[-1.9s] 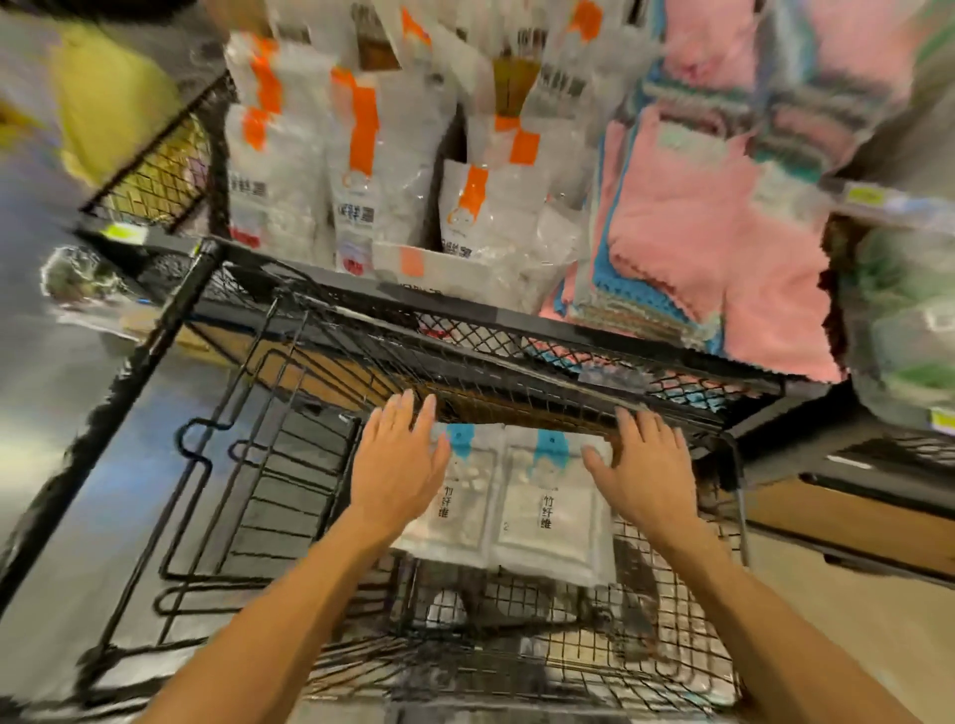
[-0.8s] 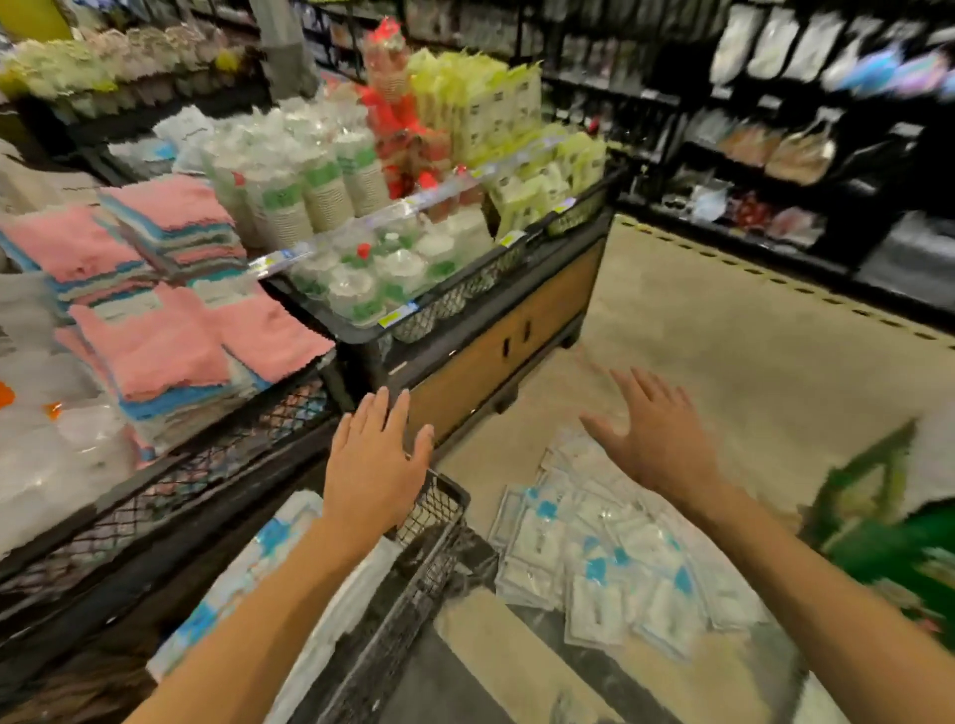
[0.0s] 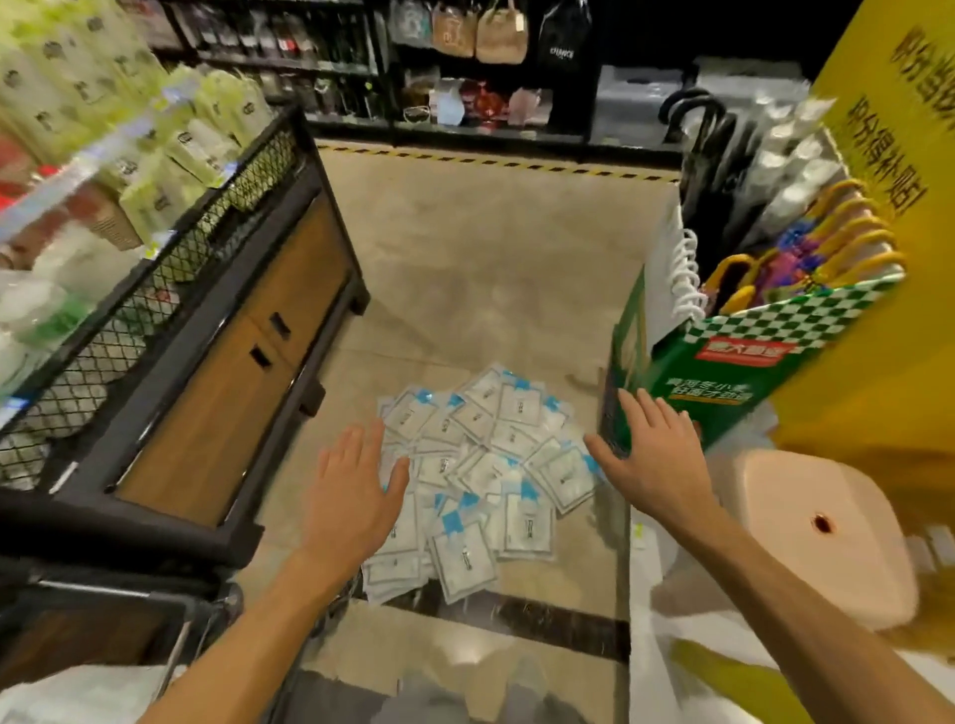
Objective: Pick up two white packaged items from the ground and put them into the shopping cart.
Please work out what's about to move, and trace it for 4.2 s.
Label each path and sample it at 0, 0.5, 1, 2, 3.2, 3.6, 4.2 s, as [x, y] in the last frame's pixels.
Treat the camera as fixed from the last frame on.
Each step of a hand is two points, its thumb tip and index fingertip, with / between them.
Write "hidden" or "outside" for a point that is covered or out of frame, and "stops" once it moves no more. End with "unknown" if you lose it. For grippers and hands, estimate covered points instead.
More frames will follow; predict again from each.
white cloth packet with blue tab: [464, 558] [464, 558] [464, 558] [450, 535] [386, 438] [204, 398] outside
white cloth packet with blue tab: [528, 518] [528, 518] [528, 518] [527, 519] [483, 414] [369, 342] [145, 368]
left hand: [403, 455]/[374, 420] [419, 474]/[401, 450] [446, 512]/[431, 496] [446, 533]/[432, 528] [378, 427]/[373, 430] [174, 392]/[175, 379] outside
right hand: [586, 430]/[624, 384] [568, 464]/[604, 444] [533, 496]/[558, 480] [534, 519]/[548, 516] [501, 406]/[498, 406] [386, 321]/[388, 315] [140, 333]/[147, 325]

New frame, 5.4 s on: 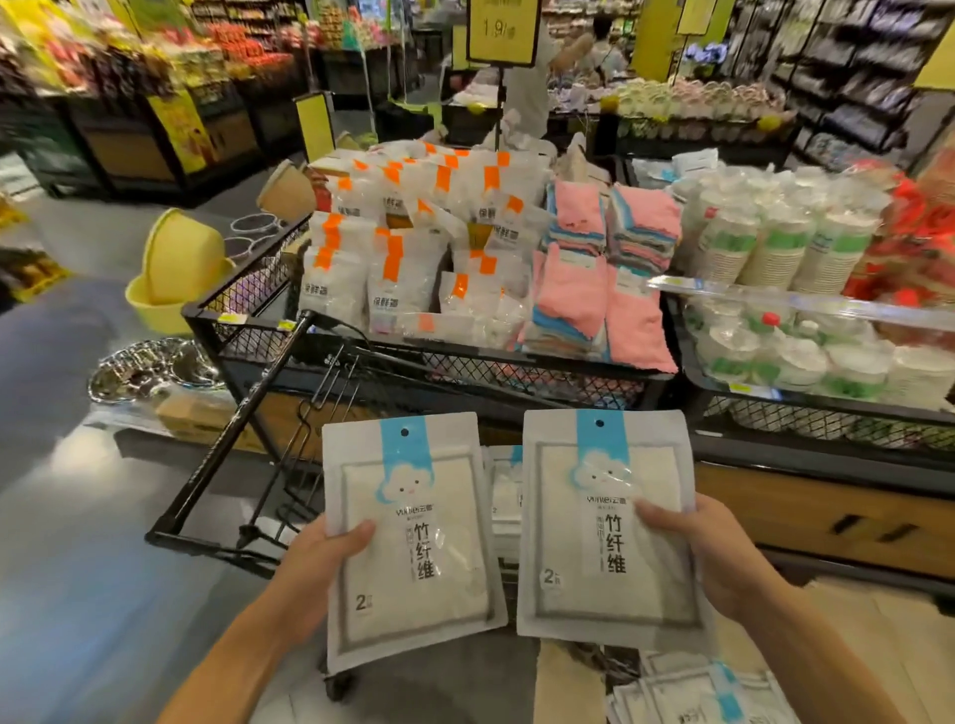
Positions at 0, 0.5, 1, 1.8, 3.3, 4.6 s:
white cloth packet with blue tab: [410, 537] [426, 479] [440, 494] [450, 518] [453, 456] hidden
white cloth packet with blue tab: [609, 522] [566, 476] [555, 490] [536, 516] [537, 498] [537, 498]
left hand: [373, 526]/[381, 512] [402, 456]/[409, 449] [423, 464]/[427, 460] [429, 495]/[427, 472] [546, 376]/[544, 342] [862, 680]/[855, 643]
right hand: [635, 509]/[628, 495] [577, 437]/[574, 431] [557, 451]/[560, 450] [532, 481]/[549, 472] [650, 409]/[699, 397] outside

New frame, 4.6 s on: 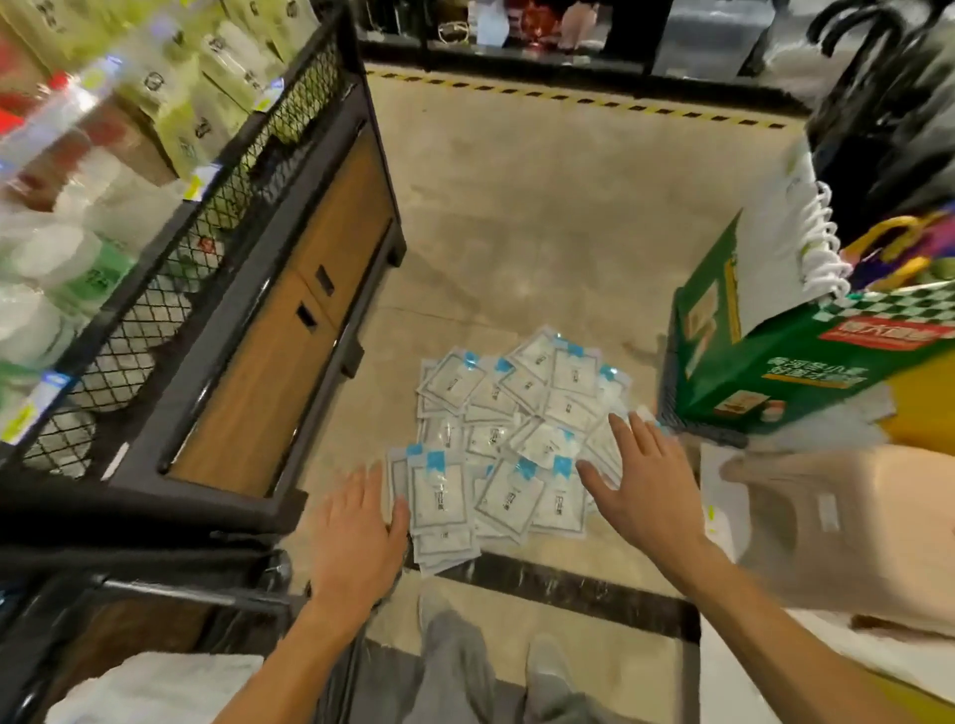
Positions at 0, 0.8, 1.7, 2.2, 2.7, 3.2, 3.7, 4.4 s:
white cloth packet with blue tab: [439, 488] [439, 488] [439, 489] [443, 486] [431, 419] [181, 390] outside outside
white cloth packet with blue tab: [510, 497] [510, 497] [520, 492] [525, 486] [543, 407] [406, 329] [275, 397] outside
left hand: [399, 496]/[374, 468] [428, 485]/[410, 476] [437, 494]/[421, 493] [438, 493]/[434, 482] [421, 429]/[412, 415] [156, 407]/[147, 382] outside outside
right hand: [579, 454]/[617, 413] [524, 483]/[551, 463] [521, 493]/[547, 493] [534, 478]/[537, 473] [554, 393]/[555, 387] [409, 298]/[432, 294] [274, 338]/[277, 322] outside

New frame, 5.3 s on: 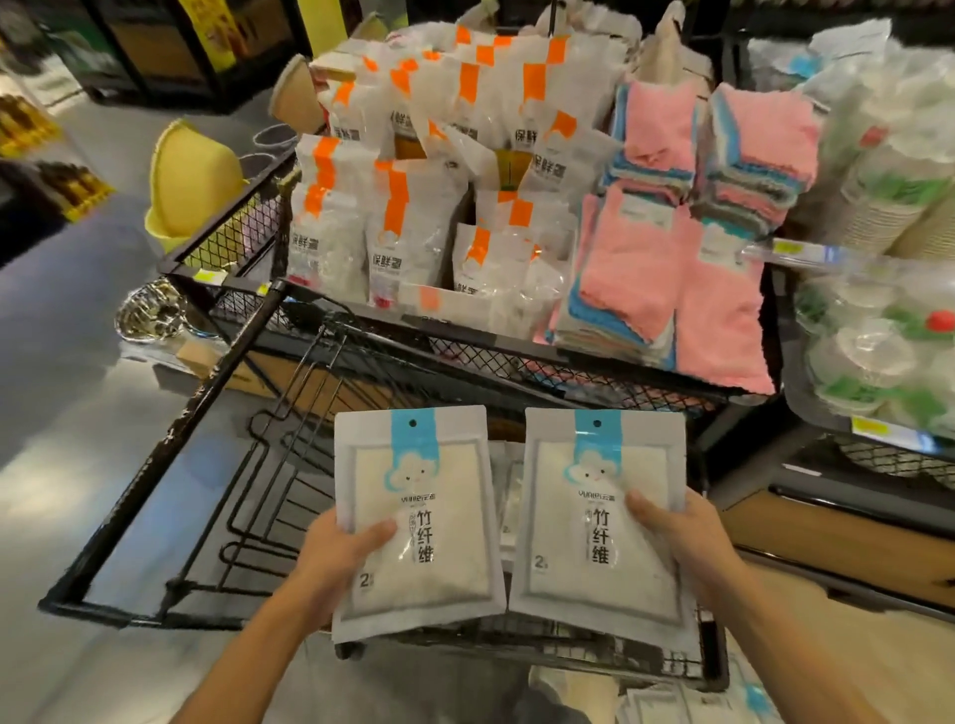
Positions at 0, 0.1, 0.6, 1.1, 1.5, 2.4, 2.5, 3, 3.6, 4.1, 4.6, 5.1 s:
white cloth packet with blue tab: [418, 522] [425, 512] [441, 495] [456, 495] [459, 493] [462, 491] [462, 491] [462, 491] [462, 491] [462, 491] hidden hidden
white cloth packet with blue tab: [600, 525] [600, 512] [557, 501] [549, 503] [550, 503] [550, 492] [550, 492] [550, 492] [550, 492] [550, 492] [550, 492] hidden
left hand: [394, 529]/[391, 514] [403, 519]/[398, 507] [429, 498]/[425, 483] [442, 495]/[421, 458] [443, 488]/[436, 462] [438, 416]/[421, 386] [443, 410]/[425, 377] [488, 413]/[486, 360] [778, 695]/[801, 607] outside outside outside
right hand: [627, 497]/[626, 484] [623, 482]/[622, 472] [571, 479]/[575, 481] [557, 484]/[573, 486] [547, 491]/[594, 479] [564, 428]/[598, 400] [573, 418]/[609, 390] [650, 470]/[712, 439] outside outside outside outside

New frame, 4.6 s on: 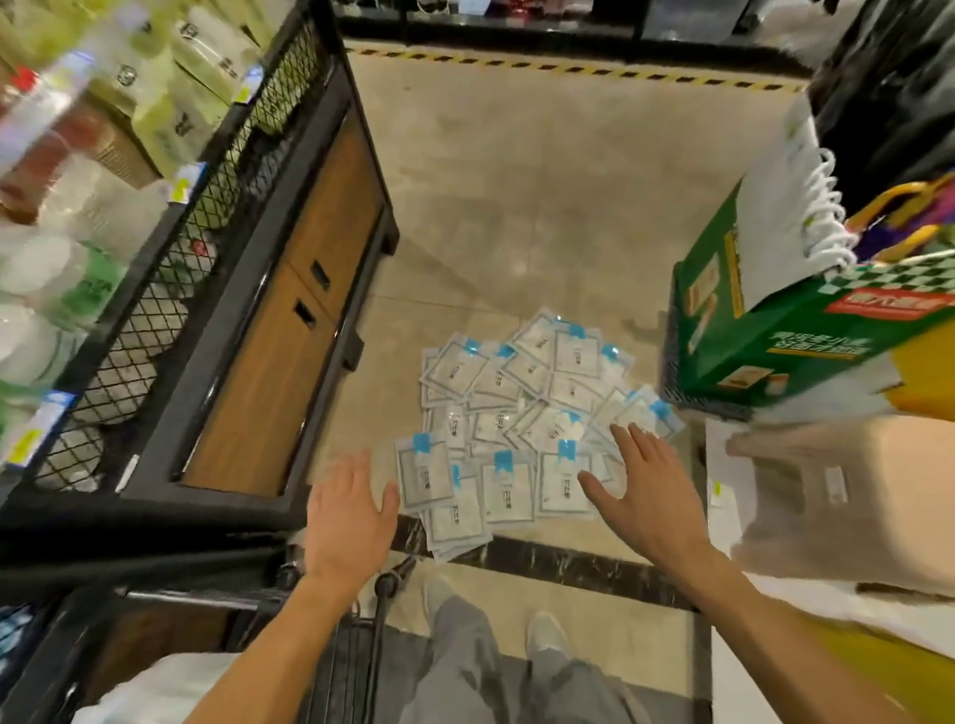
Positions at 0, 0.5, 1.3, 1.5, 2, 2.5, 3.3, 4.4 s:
white cloth packet with blue tab: [424, 470] [424, 470] [424, 470] [426, 467] [421, 470] [422, 449] [228, 388] outside
white cloth packet with blue tab: [455, 512] [455, 512] [455, 512] [455, 512] [480, 488] [510, 444] [427, 333] outside
left hand: [389, 482]/[361, 452] [418, 465]/[395, 446] [419, 479]/[398, 481] [422, 480]/[399, 481] [418, 484]/[414, 479] [416, 462]/[410, 455] [216, 421]/[207, 405] outside
right hand: [583, 468]/[619, 421] [519, 457]/[544, 426] [459, 496]/[491, 472] [458, 498]/[486, 480] [484, 480]/[490, 470] [515, 431]/[514, 425] [429, 295]/[430, 283] outside

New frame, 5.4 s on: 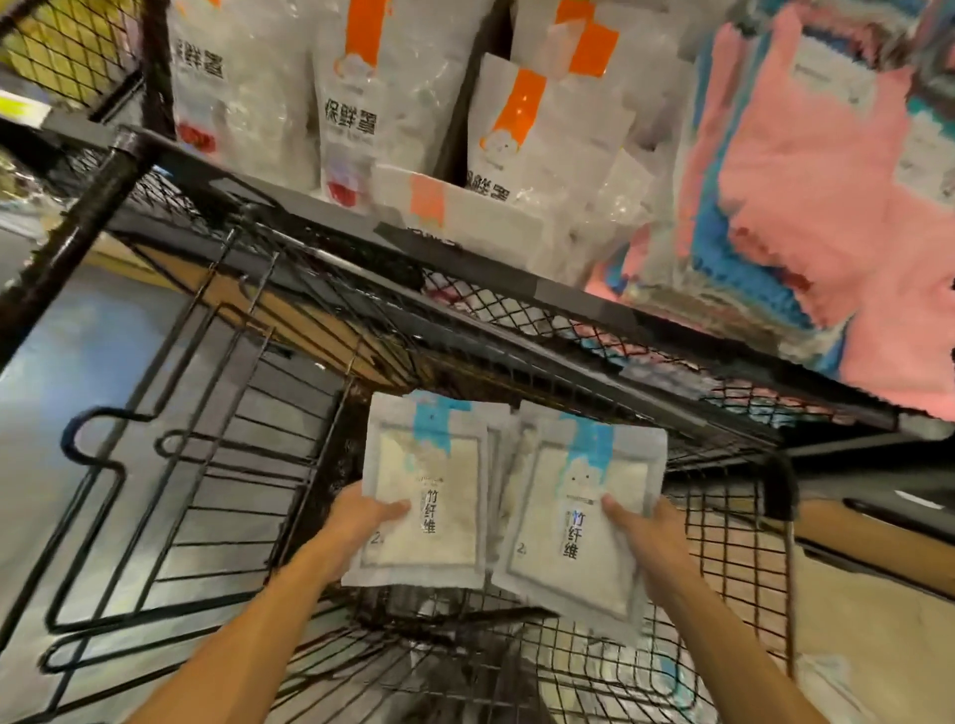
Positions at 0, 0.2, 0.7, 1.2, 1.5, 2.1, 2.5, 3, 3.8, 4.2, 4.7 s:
white cloth packet with blue tab: [425, 493] [437, 474] [447, 476] [448, 493] [448, 493] [448, 493] hidden hidden hidden hidden hidden
white cloth packet with blue tab: [579, 518] [566, 502] [563, 497] [563, 501] [563, 501] [563, 501] [563, 501] [563, 501] [563, 501] hidden hidden
left hand: [411, 511]/[404, 491] [419, 492]/[410, 472] [428, 483]/[404, 437] [457, 453]/[430, 417] [535, 429]/[498, 365] outside unknown
right hand: [603, 504]/[611, 498] [586, 485]/[595, 477] [571, 488]/[608, 481] [581, 478]/[627, 436] [652, 479]/[703, 420] outside unknown

